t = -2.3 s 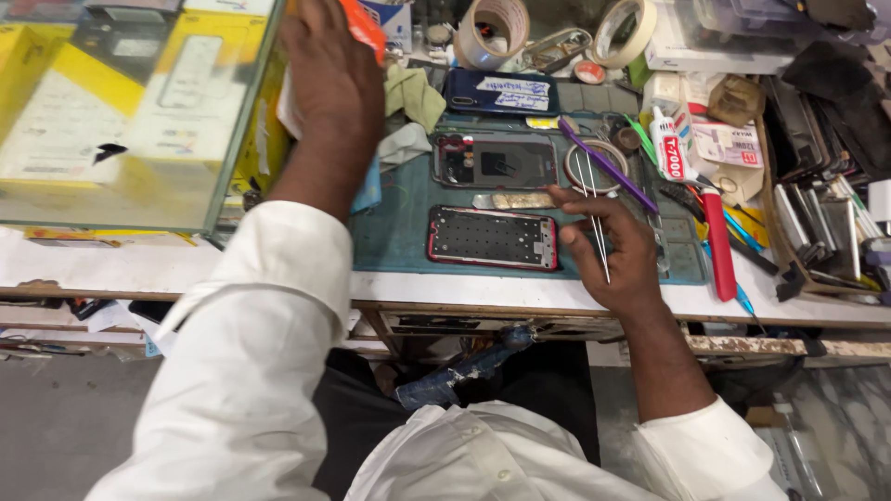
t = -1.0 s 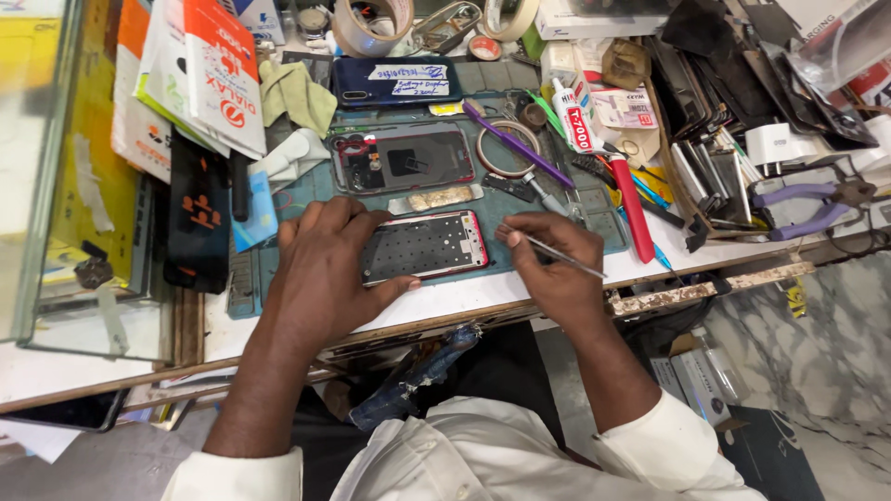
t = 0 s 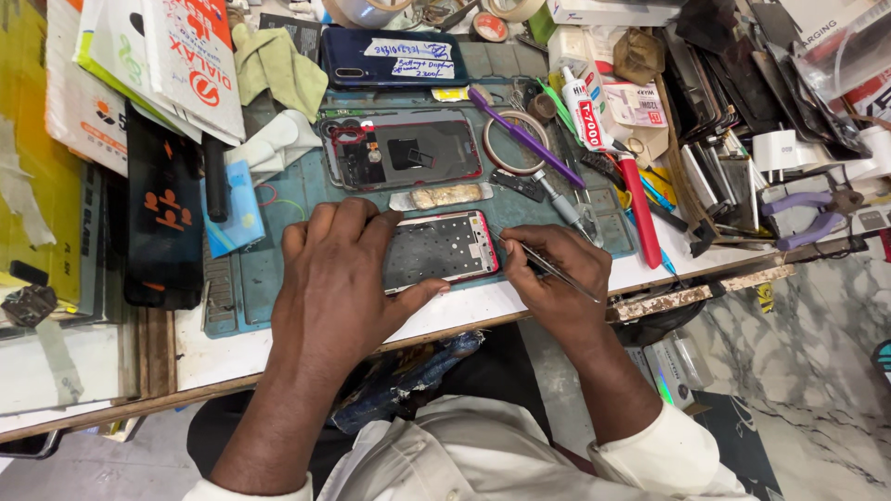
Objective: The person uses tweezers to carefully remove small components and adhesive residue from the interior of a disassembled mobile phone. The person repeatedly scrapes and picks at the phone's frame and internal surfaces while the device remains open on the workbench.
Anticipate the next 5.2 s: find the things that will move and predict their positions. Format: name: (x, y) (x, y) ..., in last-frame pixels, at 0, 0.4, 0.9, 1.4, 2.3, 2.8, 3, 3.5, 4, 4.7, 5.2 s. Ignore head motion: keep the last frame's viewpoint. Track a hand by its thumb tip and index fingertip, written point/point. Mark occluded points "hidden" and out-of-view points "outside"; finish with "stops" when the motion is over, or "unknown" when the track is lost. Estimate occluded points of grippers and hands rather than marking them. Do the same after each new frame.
metal tweezers: (554, 269) (551, 265) (545, 249) (551, 241) (535, 209) (520, 208) (525, 205) (545, 197) (545, 206) (551, 209) (500, 202)
left hand: (442, 292)/(393, 213) (444, 296)/(394, 213) (446, 296)/(396, 212) (445, 296)/(398, 217) (438, 296)/(394, 216) (440, 294)/(394, 219) (439, 292)/(394, 218) (437, 288)/(386, 197) (436, 287)/(384, 196) (441, 286)/(388, 193) (441, 286)/(388, 179)
right hand: (509, 243)/(512, 230) (507, 238)/(510, 226) (504, 227)/(507, 215) (506, 224)/(505, 208) (489, 210)/(485, 201) (471, 214)/(467, 198) (476, 212)/(474, 196) (501, 203)/(501, 193) (502, 209)/(498, 197) (506, 210)/(503, 197) (456, 213)/(457, 197)

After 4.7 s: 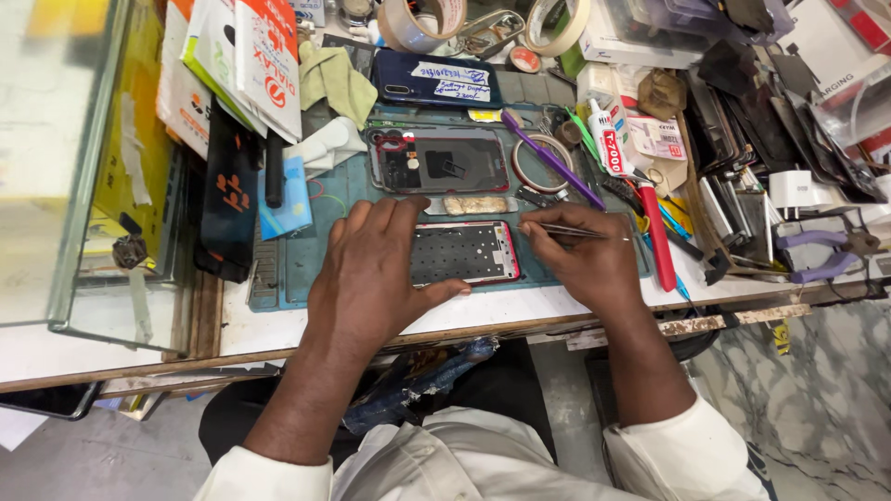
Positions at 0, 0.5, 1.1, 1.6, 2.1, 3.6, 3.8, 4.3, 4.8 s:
metal tweezers: (571, 231) (522, 220) (483, 213) (465, 209) (466, 204) (461, 213) (469, 210) (461, 208) (457, 203)
left hand: (459, 295)/(419, 202) (459, 295)/(419, 189) (443, 293)/(380, 174) (433, 299)/(359, 176) (432, 294)/(378, 224) (432, 299)/(381, 228) (433, 299)/(381, 224) (432, 298)/(381, 229) (425, 295)/(377, 227)
right hand: (527, 229)/(525, 216) (479, 227)/(481, 212) (443, 223)/(442, 208) (423, 220)/(420, 207) (423, 214)/(418, 203) (415, 223)/(411, 210) (423, 218)/(419, 208) (416, 217)/(408, 205) (414, 211)/(406, 202)

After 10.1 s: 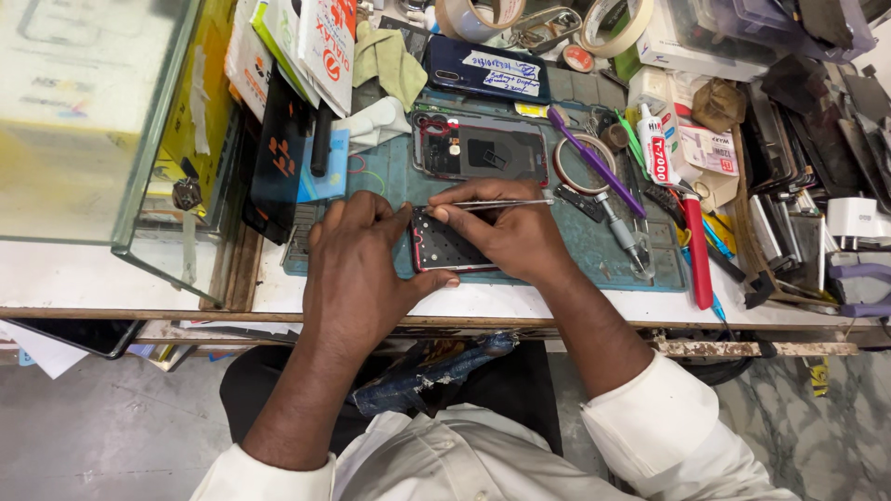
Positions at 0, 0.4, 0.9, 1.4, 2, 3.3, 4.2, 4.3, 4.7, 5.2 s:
metal tweezers: (487, 205) (481, 222) (492, 214) (495, 219) (502, 210) (499, 207) (494, 200) (495, 202) (495, 209) (495, 213)
right hand: (440, 215)/(435, 203) (432, 224)/(433, 210) (439, 217)/(437, 203) (440, 219)/(440, 202) (450, 214)/(448, 200) (451, 211)/(447, 198) (444, 209)/(447, 194) (445, 213)/(449, 199) (452, 223)/(452, 209) (452, 219)/(449, 208)

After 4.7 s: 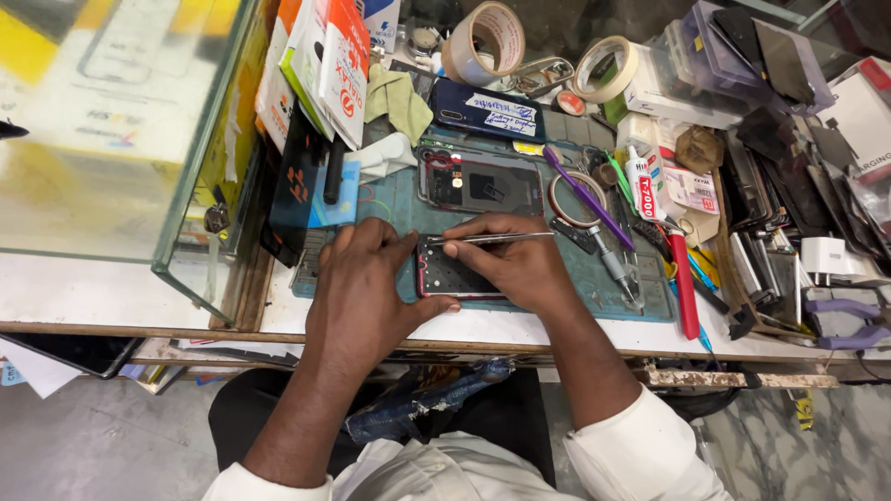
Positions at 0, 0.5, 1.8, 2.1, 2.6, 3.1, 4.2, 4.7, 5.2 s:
metal tweezers: (491, 238) (491, 242) (524, 232) (517, 233) (507, 224) (514, 221) (537, 236) (511, 235) (514, 244)
right hand: (450, 250)/(450, 238) (450, 247)/(448, 236) (475, 234)/(476, 226) (471, 237)/(470, 230) (460, 237)/(455, 225) (469, 223)/(463, 214) (492, 241)/(488, 221) (482, 244)/(473, 229) (478, 254)/(468, 236)

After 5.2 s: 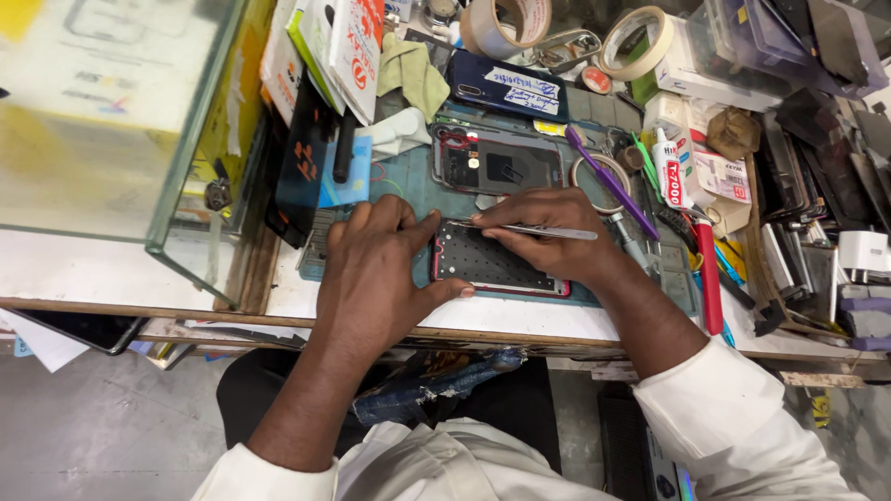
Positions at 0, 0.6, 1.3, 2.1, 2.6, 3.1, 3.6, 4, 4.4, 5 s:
metal tweezers: (529, 230) (525, 223) (523, 219) (516, 224) (525, 210) (529, 208) (518, 219) (533, 194) (521, 184) (523, 211)
left hand: (467, 300)/(433, 217) (463, 296)/(430, 216) (461, 296)/(429, 216) (460, 296)/(428, 219) (463, 295)/(429, 218) (460, 294)/(426, 218) (449, 241)/(431, 235) (402, 239)/(411, 218) (459, 278)/(418, 214) (466, 301)/(427, 222)
right hand: (491, 239)/(482, 220) (489, 235)/(481, 218) (486, 234)/(477, 218) (475, 236)/(468, 219) (483, 224)/(476, 212) (484, 221)/(479, 209) (475, 237)/(475, 219) (483, 207)/(480, 189) (472, 204)/(465, 189) (476, 223)/(469, 212)

